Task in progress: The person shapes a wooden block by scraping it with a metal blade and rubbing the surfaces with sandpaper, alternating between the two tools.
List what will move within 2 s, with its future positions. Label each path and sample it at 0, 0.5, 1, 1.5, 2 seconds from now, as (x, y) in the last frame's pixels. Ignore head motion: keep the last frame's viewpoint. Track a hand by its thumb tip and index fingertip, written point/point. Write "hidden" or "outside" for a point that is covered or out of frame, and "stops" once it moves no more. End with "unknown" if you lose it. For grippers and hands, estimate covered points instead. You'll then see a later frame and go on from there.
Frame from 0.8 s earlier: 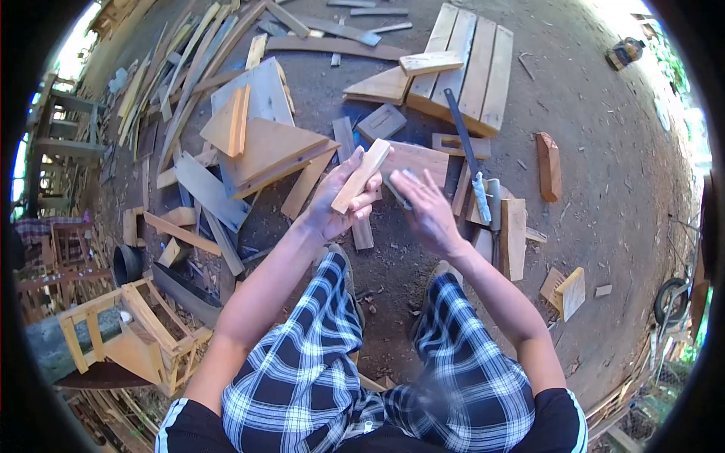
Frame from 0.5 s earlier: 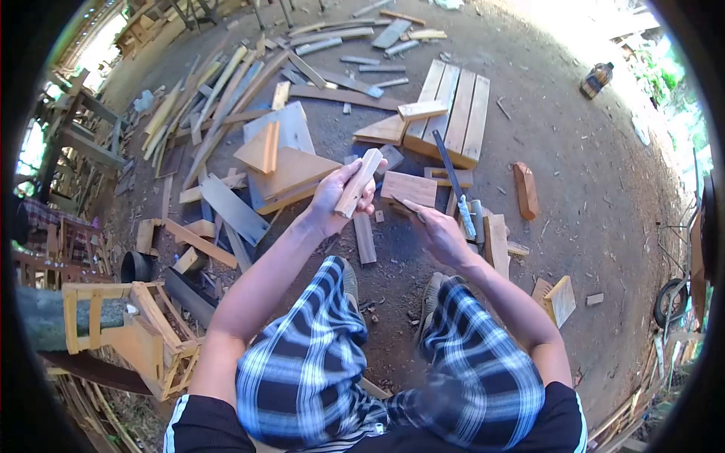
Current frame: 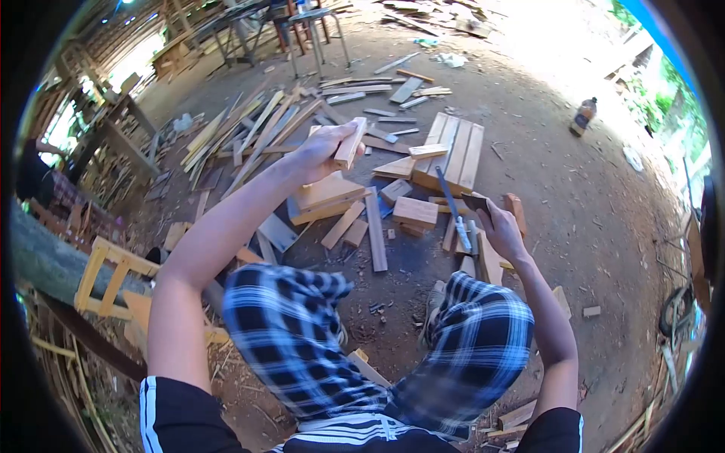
small light wooden block: (350, 143) (375, 171) (387, 191) (406, 208) (411, 211)
dark sandpaper sheet: (476, 203) (450, 214) (412, 239) (409, 260) (409, 260)
left hand: (354, 121)/(368, 133) (368, 158)/(371, 163) (379, 184)/(380, 186) (400, 204)/(398, 204) (416, 228)/(417, 203)
right hand: (482, 211)/(479, 193) (453, 210)/(445, 178) (416, 220)/(416, 202) (457, 232)/(461, 221) (447, 227)/(448, 225)

